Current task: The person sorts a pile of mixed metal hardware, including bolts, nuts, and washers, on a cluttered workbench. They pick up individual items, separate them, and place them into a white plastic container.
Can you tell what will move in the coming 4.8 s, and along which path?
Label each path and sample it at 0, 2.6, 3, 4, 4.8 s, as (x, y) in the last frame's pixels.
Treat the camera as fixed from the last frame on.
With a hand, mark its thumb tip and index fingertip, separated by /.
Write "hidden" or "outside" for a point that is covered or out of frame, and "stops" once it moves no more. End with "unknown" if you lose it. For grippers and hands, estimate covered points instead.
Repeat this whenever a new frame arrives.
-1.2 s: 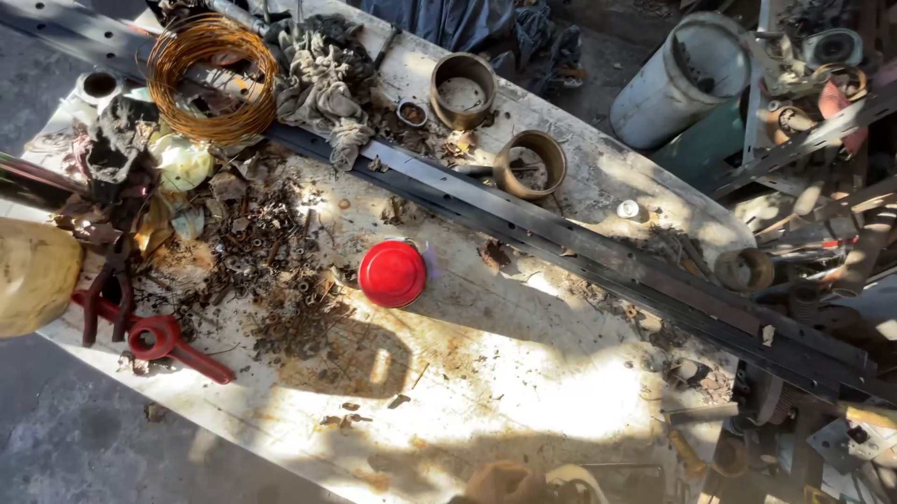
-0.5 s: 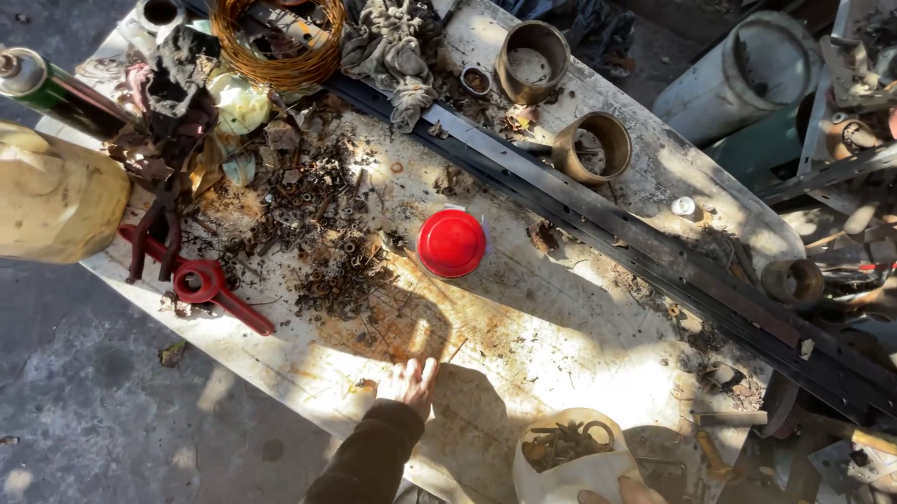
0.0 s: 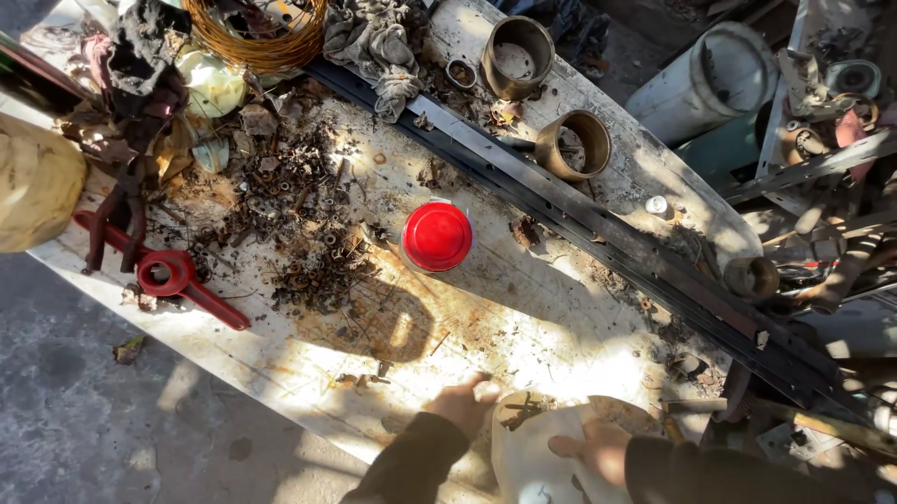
white plastic container of hardware: (561, 454) hidden outside (550, 502) (550, 502)
left hand: (491, 393)/(483, 380) (510, 321)/(502, 324) (482, 363)/(469, 356) (479, 392)/(477, 386) (469, 394)/(456, 401)

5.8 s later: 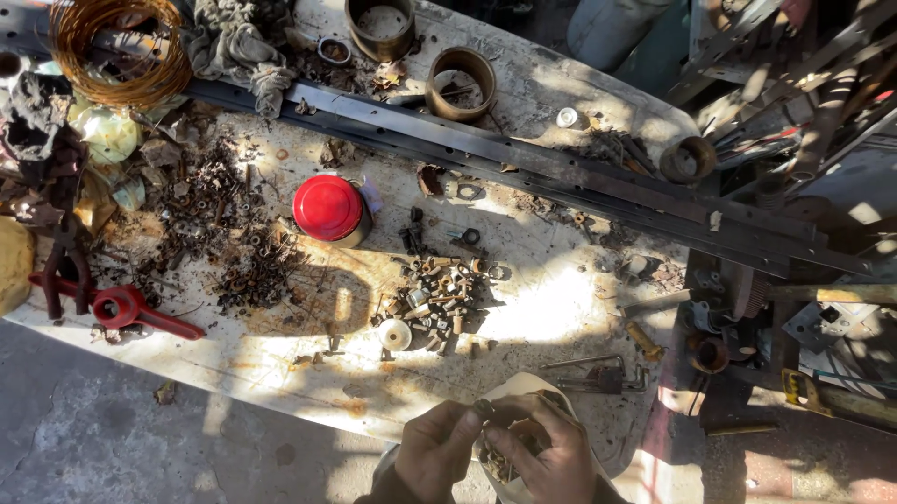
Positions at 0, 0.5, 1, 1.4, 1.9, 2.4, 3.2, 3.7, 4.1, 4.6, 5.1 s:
dark round metal part: (507, 417) (562, 418) (576, 433) (579, 447) stops
small dark bolt: (479, 412) (531, 421) (569, 435) (576, 448) (571, 442) (572, 442) (576, 443) (571, 452) (571, 452) (570, 442) (570, 442)
left hand: (473, 414)/(487, 421) (503, 447)/(512, 429) (547, 447)/(557, 429) (559, 459)/(571, 438) (554, 451)/(569, 431) (552, 449)/(567, 431) (554, 455)/(571, 432) (557, 464)/(571, 440) (556, 464)/(567, 445) (553, 451)/(566, 435) (553, 451)/(567, 435)
right hand: (489, 437)/(488, 407) (566, 429)/(560, 408) (598, 446)/(586, 417) (596, 463)/(584, 435) (595, 459)/(579, 431) (601, 460)/(584, 432) (598, 465)/(583, 435) (590, 472)/(580, 446) (590, 476)/(578, 448) (597, 467)/(579, 435) (597, 465)/(579, 435)

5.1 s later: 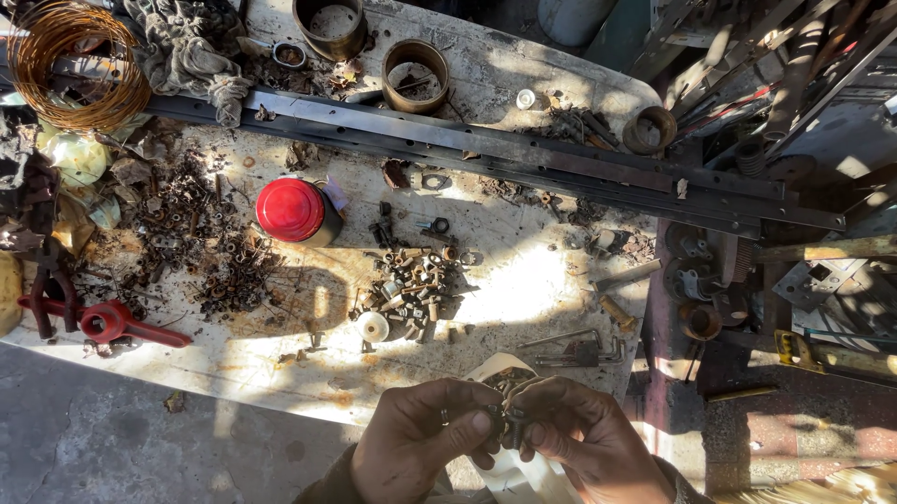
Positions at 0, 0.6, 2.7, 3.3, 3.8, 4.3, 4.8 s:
dark round metal part: (516, 421) (527, 435) hidden hidden (559, 451) (547, 444) (546, 451)
small dark bolt: (500, 413) (481, 431) hidden hidden hidden hidden hidden
left hand: (481, 423)/(499, 407) (463, 442)/(479, 430) (423, 356)/(422, 331) (423, 366)/(416, 337) (435, 352)/(417, 318) (436, 356)/(430, 345) (446, 349)/(440, 327)
right hand: (537, 434)/(520, 407) (542, 453)/(525, 430) unknown

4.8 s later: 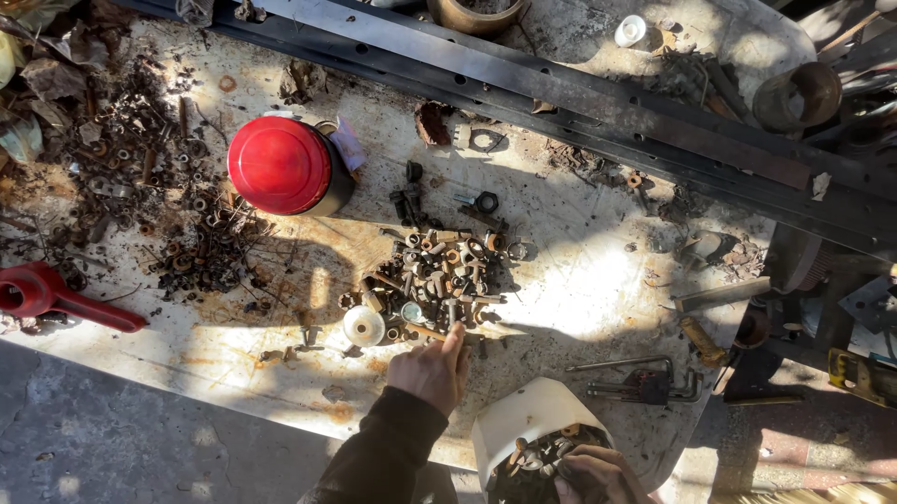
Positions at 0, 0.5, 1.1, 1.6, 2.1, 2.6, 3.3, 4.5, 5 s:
dark round metal part: (580, 480) (577, 483) (580, 480) (580, 476) (582, 476) (581, 469) (579, 462) hidden hidden
large flat washer: (363, 326) (363, 326) (363, 326) (363, 326) (363, 326) (373, 355) hidden (422, 370) (422, 370)
long rusty bolt: (426, 332) (426, 332) (433, 335) (423, 374) (423, 374) (423, 374) hidden hidden hidden
left hand: (468, 347)/(460, 317) (459, 340)/(446, 297) (430, 383)/(425, 345) (416, 387)/(406, 358) (407, 368)/(394, 351) (396, 357)/(384, 351) (438, 349)/(421, 351) (419, 237)/(423, 213) (426, 241)/(423, 239)

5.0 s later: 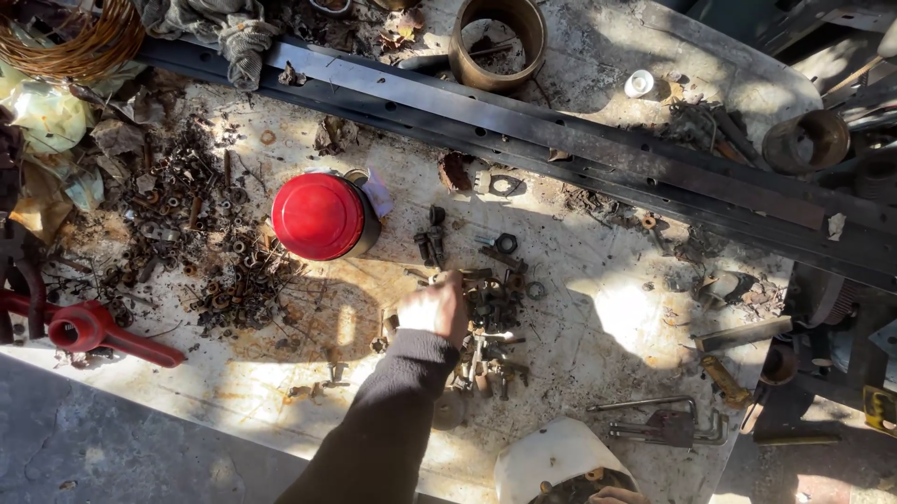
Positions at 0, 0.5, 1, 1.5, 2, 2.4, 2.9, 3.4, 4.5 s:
left hand: (453, 286)/(449, 284) (477, 326)/(478, 305) (501, 378)/(496, 359) (507, 399)/(507, 386) outside outside outside outside outside

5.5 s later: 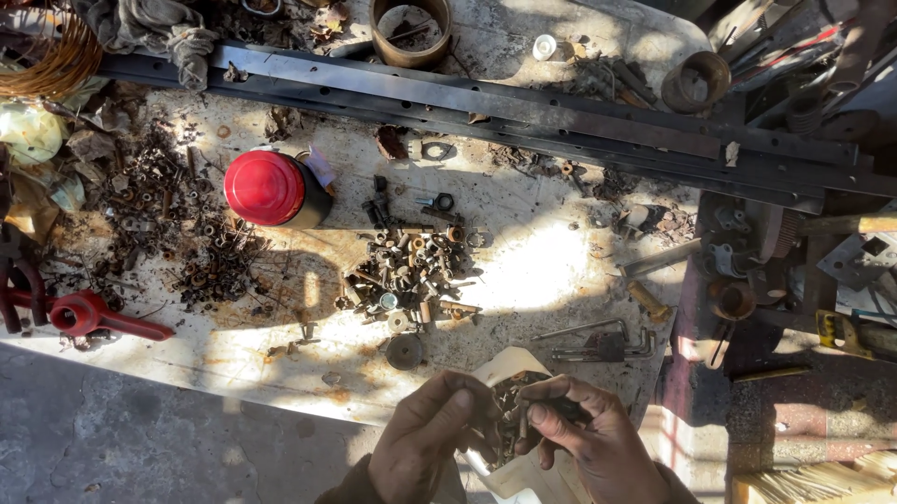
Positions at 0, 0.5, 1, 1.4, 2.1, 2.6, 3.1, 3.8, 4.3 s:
dark round metal part: (538, 417) (495, 437) (483, 432) (517, 421) (528, 437) (527, 437) (524, 438) (523, 436) (542, 433)
small metal bolt: (493, 413) (473, 421) (460, 406) (485, 410) (505, 421) (504, 420) (500, 421) (498, 419) hidden
left hand: (476, 410)/(496, 402) (468, 433)/(473, 420) (452, 418)/(454, 418) (477, 424)/(476, 419) (503, 433)/(502, 418) (500, 433)/(498, 420) (495, 431)/(495, 423) (494, 430)/(492, 422) (375, 354)/(374, 360)
right hand: (535, 414)/(521, 403) (495, 429)/(483, 425) (509, 424)/(474, 407) (530, 416)/(506, 400) (545, 434)/(515, 410) (541, 432)/(514, 410) (540, 435)/(514, 413) (536, 436)/(508, 415) (554, 423)/(533, 404)

